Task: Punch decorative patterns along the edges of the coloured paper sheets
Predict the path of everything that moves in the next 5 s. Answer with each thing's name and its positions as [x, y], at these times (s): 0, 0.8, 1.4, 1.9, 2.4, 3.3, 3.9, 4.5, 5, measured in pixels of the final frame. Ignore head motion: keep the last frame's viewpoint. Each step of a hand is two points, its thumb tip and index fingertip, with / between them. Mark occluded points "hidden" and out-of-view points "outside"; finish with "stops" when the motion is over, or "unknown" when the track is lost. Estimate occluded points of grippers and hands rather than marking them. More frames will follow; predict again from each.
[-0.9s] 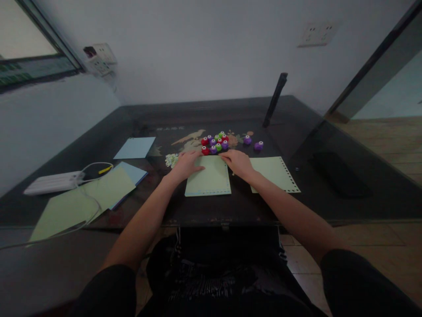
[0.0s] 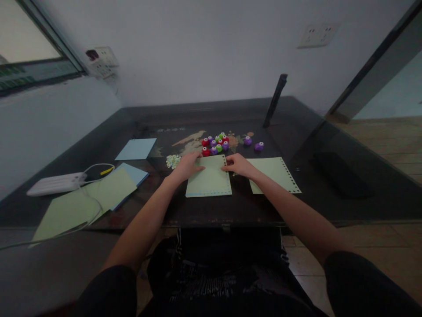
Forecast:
light green sheet with punched edges: [209, 175] [220, 150] [221, 151] [204, 135] [187, 133] [190, 131] stops
left hand: [204, 168]/[203, 160] [206, 158]/[208, 155] [212, 170]/[209, 175] [204, 158]/[203, 161] [197, 151]/[198, 152] [199, 152]/[201, 153] [199, 151]/[200, 152] [200, 152]/[200, 152] [202, 152]/[203, 152]
right hand: [222, 169]/[226, 169] [235, 143]/[237, 147] [236, 140]/[238, 144] [243, 133]/[236, 139] [232, 146]/[230, 150] [224, 148]/[226, 141] [221, 145]/[220, 142] [218, 142]/[222, 142] [226, 128]/[227, 130]

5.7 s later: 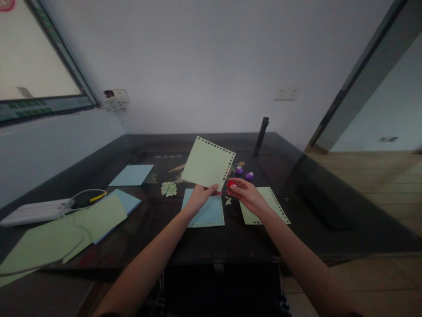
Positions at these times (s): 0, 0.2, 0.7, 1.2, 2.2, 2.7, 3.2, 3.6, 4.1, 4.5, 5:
light green sheet with punched edges: [208, 164] [212, 164] [214, 164] [215, 165] [216, 170] stops
left hand: [219, 185]/[219, 183] [220, 187]/[220, 183] [221, 189]/[221, 187] [221, 190]/[222, 189] [224, 193]/[226, 188] [224, 193]/[225, 189] stops

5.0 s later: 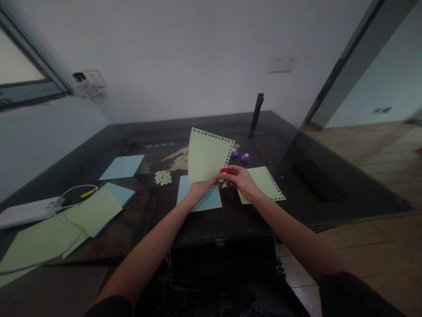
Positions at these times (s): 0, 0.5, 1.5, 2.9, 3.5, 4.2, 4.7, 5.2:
light green sheet with punched edges: [210, 155] [211, 155] [211, 156] [202, 150] [206, 148] stops
red craft punch: [224, 172] [225, 171] [226, 170] [228, 168] [231, 167] [228, 174] [230, 170] [245, 150]
left hand: [220, 176]/[222, 175] [220, 176]/[222, 177] [220, 176]/[223, 176] [214, 170]/[219, 178] [215, 171]/[215, 181] [215, 172]/[215, 182] [215, 172]/[218, 179] [213, 170]/[217, 175]
right hand: [220, 175]/[223, 171] [220, 174]/[223, 171] [221, 174]/[224, 169] [227, 168]/[225, 167] [233, 160]/[228, 167] [225, 171]/[225, 174] [226, 169]/[223, 166] [240, 155]/[241, 149]

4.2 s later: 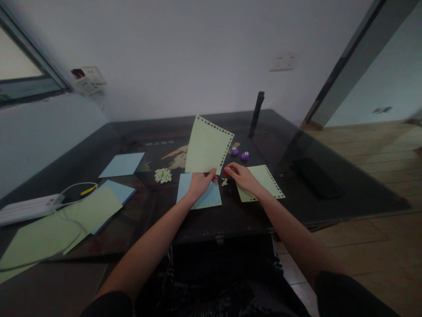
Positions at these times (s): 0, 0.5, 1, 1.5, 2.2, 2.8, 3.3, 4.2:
light green sheet with punched edges: [208, 146] [207, 148] [208, 147] [215, 149] [219, 149] [229, 151] [255, 150] [258, 182]
red craft punch: [228, 172] [230, 168] [245, 148] [243, 156] [249, 150] hidden hidden [244, 155]
left hand: [215, 170]/[215, 180] [215, 170]/[218, 177] [213, 168]/[217, 173] [214, 171]/[215, 175] [214, 170]/[214, 173] [213, 164]/[213, 168] [231, 162]/[229, 158] [241, 189]/[243, 186]
right hand: [225, 169]/[225, 172] [226, 167]/[223, 164] [240, 153]/[241, 147] [239, 159]/[241, 158] [243, 153]/[243, 150] [243, 160]/[245, 159] [268, 162]/[269, 159] [275, 185]/[272, 179]

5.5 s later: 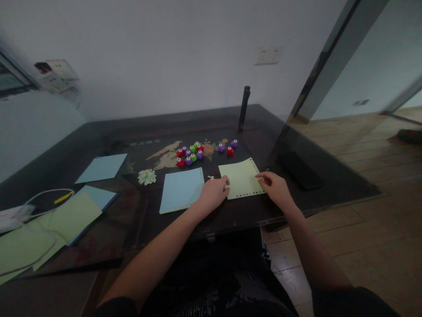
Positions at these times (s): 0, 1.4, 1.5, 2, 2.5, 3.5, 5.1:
light blue sheet with punched edges: [182, 189] [182, 189] [182, 189] [182, 189] [182, 189] [172, 191] [177, 162]
left hand: [227, 188]/[229, 185] [228, 188]/[230, 184] [229, 187]/[230, 181] [172, 173]/[175, 172] [180, 184]/[177, 172] [177, 181]/[172, 170] [175, 172]/[174, 175]
right hand: [261, 181]/[256, 179] [261, 180]/[258, 175] [263, 178]/[260, 173] [214, 171]/[209, 170] [197, 179]/[197, 168] [197, 173]/[198, 171] [200, 170]/[199, 167]

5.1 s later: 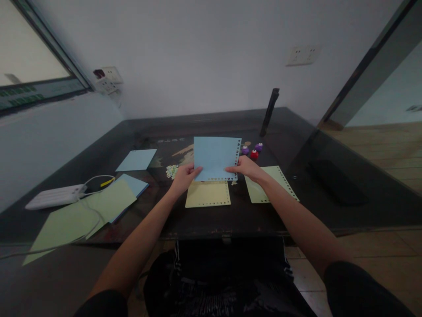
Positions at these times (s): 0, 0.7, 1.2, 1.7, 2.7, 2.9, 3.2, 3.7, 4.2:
light blue sheet with punched edges: [217, 159] [247, 141] [260, 145] [257, 147] [257, 141] stops
purple craft punch: [212, 161] [212, 161] [212, 161] [212, 159] [228, 164] stops
left hand: [201, 169]/[200, 173] [199, 163]/[201, 168] [203, 158]/[204, 155] [215, 163]/[211, 158] [228, 165]/[229, 159] stops
right hand: [226, 170]/[224, 167] [250, 158]/[249, 156] [257, 163]/[258, 160] [256, 165]/[256, 161] [254, 160]/[254, 156] [254, 160]/[254, 157] [253, 161]/[252, 158] stops

